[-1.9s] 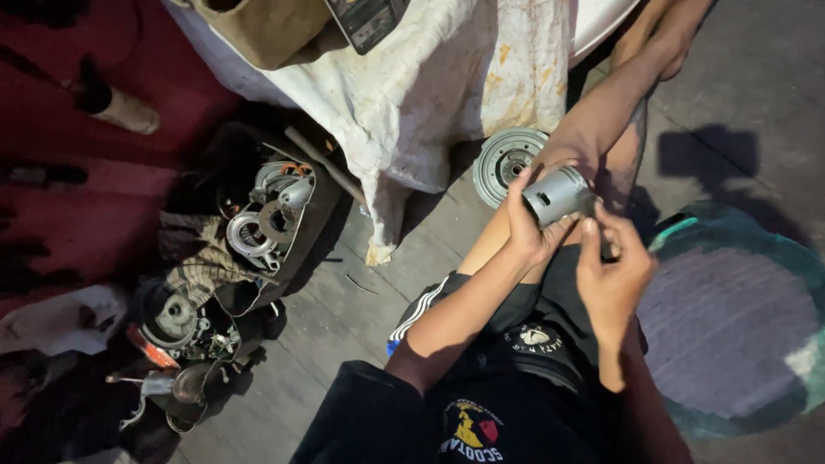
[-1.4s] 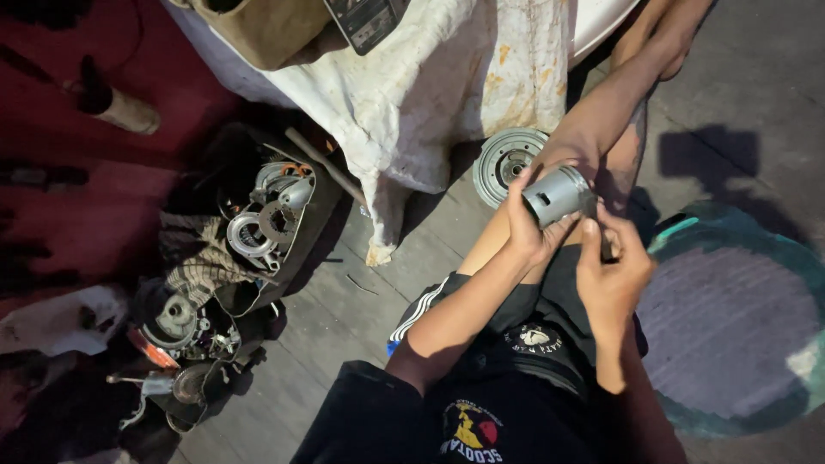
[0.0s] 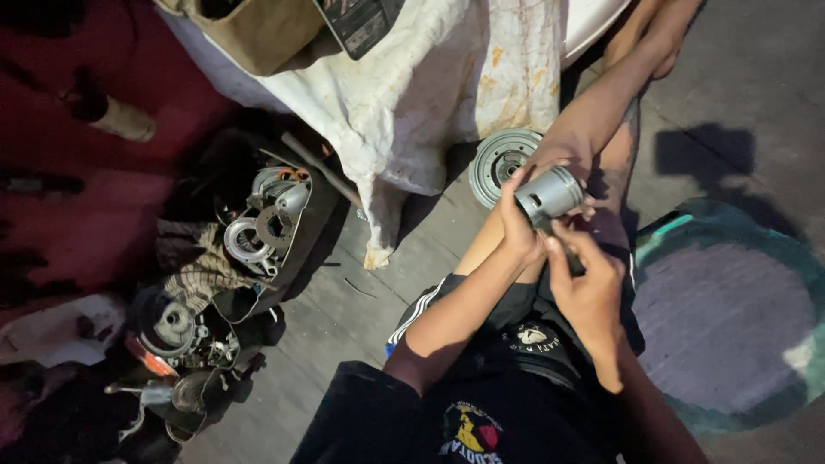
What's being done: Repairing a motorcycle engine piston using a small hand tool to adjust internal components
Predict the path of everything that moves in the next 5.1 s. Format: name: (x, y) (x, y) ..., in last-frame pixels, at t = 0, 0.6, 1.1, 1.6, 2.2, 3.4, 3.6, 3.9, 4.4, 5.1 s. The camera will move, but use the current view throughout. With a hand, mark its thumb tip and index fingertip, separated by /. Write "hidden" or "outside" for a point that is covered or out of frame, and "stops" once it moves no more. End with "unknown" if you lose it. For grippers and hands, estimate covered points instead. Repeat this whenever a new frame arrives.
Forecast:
small dark flat hand tool: (563, 247) (574, 244) (569, 246) (566, 246) (590, 232) (570, 247) (560, 251) (561, 252) (565, 251) (590, 236)
right hand: (552, 238)/(550, 230) (564, 235)/(564, 230) (560, 235)/(560, 228) (552, 237)/(553, 226) (580, 229)/(582, 218) (562, 240)/(562, 231) (548, 245)/(549, 237) (551, 244)/(553, 235) (554, 243)/(555, 234) (583, 229)/(583, 221)

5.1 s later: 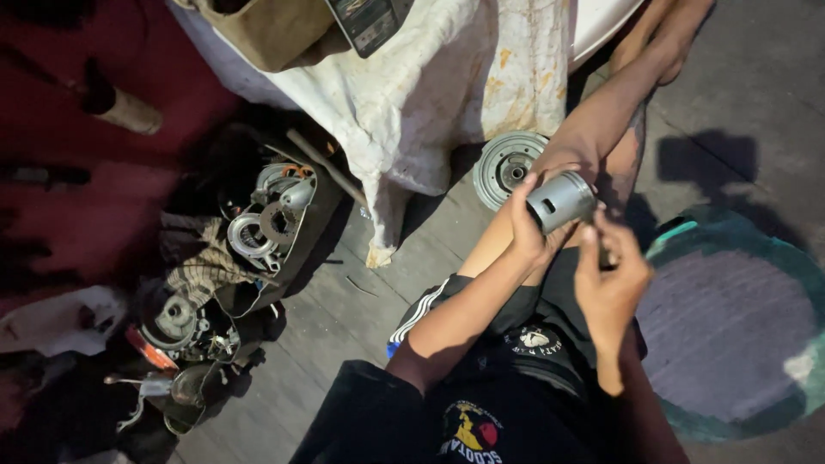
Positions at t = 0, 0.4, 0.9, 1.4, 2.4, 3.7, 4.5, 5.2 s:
silver engine piston: (559, 201) (560, 201) (554, 199) (557, 200) (553, 200) (566, 206) (573, 215) (561, 207)
small dark flat hand tool: (598, 238) (578, 251) (570, 254) (559, 254) (577, 248) (596, 252) (590, 256) (604, 240)
left hand: (530, 172)/(572, 162) (537, 172)/(579, 164) (527, 162)/(560, 163) (540, 167)/(574, 166) (528, 172)/(574, 164) (551, 181)/(581, 166) (566, 204)/(605, 177) (542, 170)/(565, 173)
right hand: (590, 231)/(591, 223) (567, 241)/(569, 233) (556, 245)/(558, 236) (544, 247)/(546, 234) (566, 238)/(565, 232) (581, 241)/(580, 238) (579, 248)/(578, 243) (596, 234)/(597, 221)

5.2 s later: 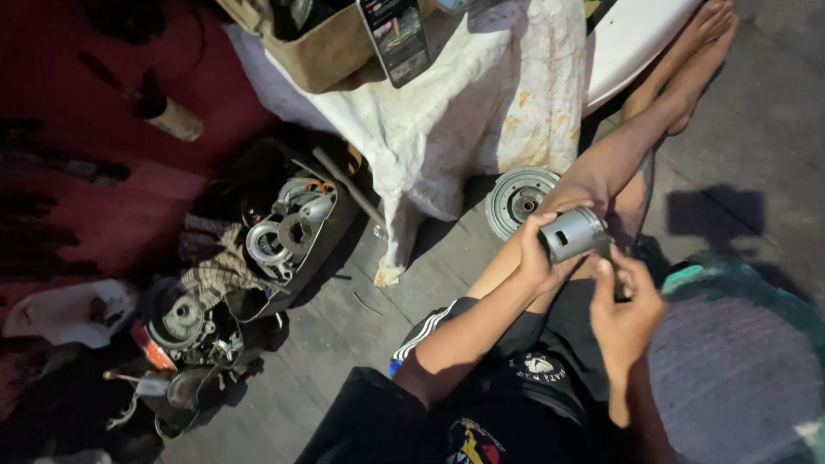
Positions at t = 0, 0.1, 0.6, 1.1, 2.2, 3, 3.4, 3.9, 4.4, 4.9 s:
small dark flat hand tool: (612, 269) (579, 288) (582, 281) (581, 276) (591, 275) (609, 264) (583, 281) (593, 288) (585, 286) (591, 281)
left hand: (557, 199)/(578, 204) (555, 196)/(576, 205) (550, 212)/(592, 203) (548, 207)/(591, 199) (550, 209)/(589, 197) (553, 202)/(571, 206) (548, 206)/(585, 201) (557, 218)/(594, 209) (562, 221)/(600, 213) (556, 216)/(591, 208)
right hand: (605, 263)/(606, 251) (568, 279)/(566, 269) (569, 269)/(571, 264) (572, 265)/(573, 256) (578, 266)/(580, 259) (604, 260)/(606, 248) (574, 270)/(576, 265) (585, 282)/(590, 266) (577, 283)/(581, 270) (583, 279)/(586, 266)

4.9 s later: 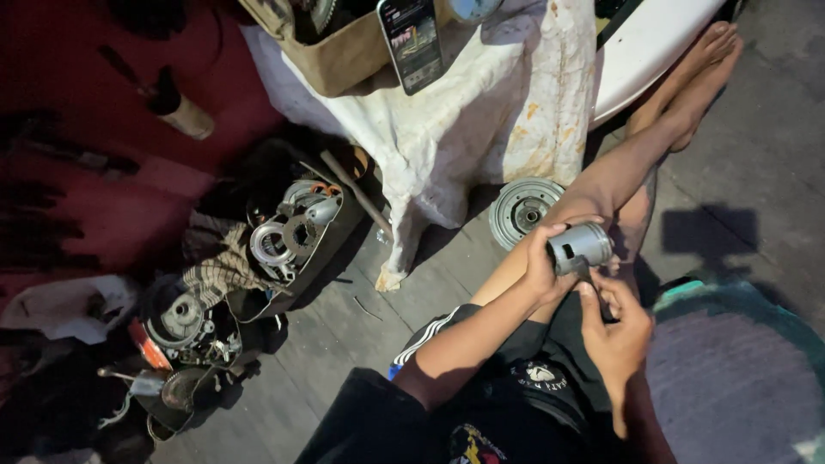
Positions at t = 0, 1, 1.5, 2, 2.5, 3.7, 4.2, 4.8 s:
small dark flat hand tool: (596, 291) (603, 286) (604, 288) (601, 285) (592, 293) (617, 283) (619, 282) (586, 292)
left hand: (563, 226)/(598, 219) (554, 224)/(594, 217) (563, 212)/(581, 220) (560, 214)/(584, 214) (558, 221)/(593, 215) stops
right hand: (588, 288)/(591, 276) (595, 284)/(598, 270) (598, 283)/(601, 276) (592, 281)/(596, 271) (582, 288)/(588, 272) (611, 277)/(617, 269) (614, 278)/(619, 268) (577, 291)/(581, 274)

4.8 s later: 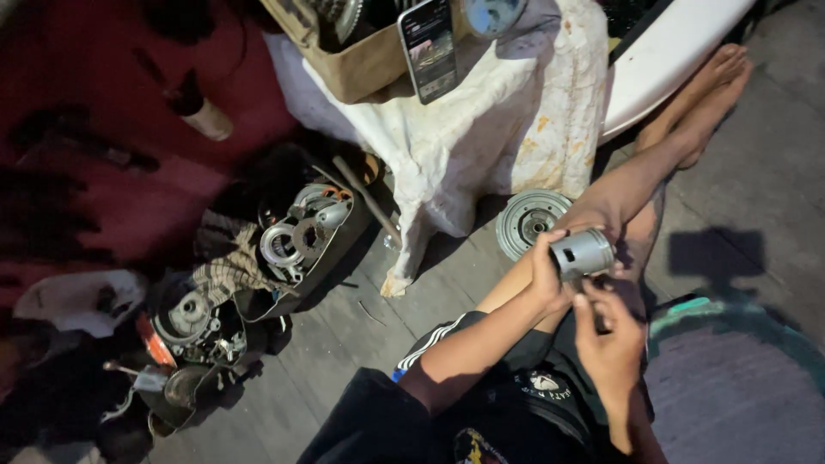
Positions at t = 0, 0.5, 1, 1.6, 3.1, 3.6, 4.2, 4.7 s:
small dark flat hand tool: (590, 302) (600, 301) (610, 299) (596, 301) (595, 303) (593, 300) (606, 289) (587, 294)
left hand: (563, 230)/(599, 225) (565, 232)/(601, 227) (568, 233)/(606, 227) (563, 232)/(602, 227) (561, 231)/(600, 226) (561, 230)/(600, 225) (564, 221)/(586, 228) (560, 202)/(587, 219)
right hand: (582, 300)/(587, 284) (591, 297)/(597, 282) (600, 293)/(608, 282) (588, 298)/(590, 283) (585, 296)/(588, 281) (585, 295)/(590, 280) (598, 285)/(603, 279) (579, 286)/(582, 278)

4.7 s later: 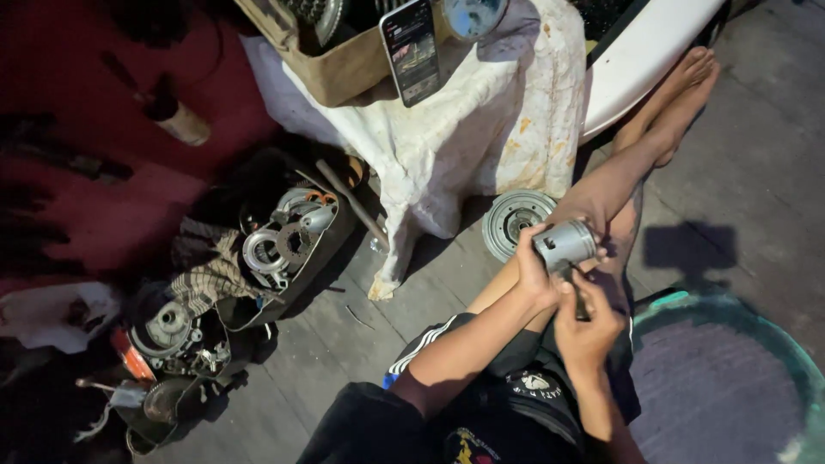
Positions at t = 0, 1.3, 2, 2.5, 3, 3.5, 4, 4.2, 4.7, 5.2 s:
silver engine piston: (565, 245) (562, 247) (560, 249) (570, 251) (577, 257) (581, 257) (577, 255) stops
small dark flat hand tool: (575, 291) (576, 297) (574, 298) (591, 294) (609, 289) (619, 294) (616, 289) (607, 291) (598, 302) (584, 299)
left hand: (546, 201)/(572, 217) (549, 223)/(566, 229) (548, 223)/(568, 230) (558, 220)/(581, 225) (565, 222)/(582, 233) (567, 226)/(592, 224) (566, 224)/(585, 231) (569, 221)/(589, 227) (562, 223)/(579, 225) (554, 231)/(593, 222)
right hand: (567, 284)/(570, 276) (566, 295)/(568, 292) (562, 293)/(563, 295) (582, 288)/(583, 291) (602, 286)/(604, 283) (606, 283)/(607, 280) (608, 283)/(608, 277) (595, 284)/(597, 280) (584, 291)/(588, 289) (575, 292)/(579, 290)

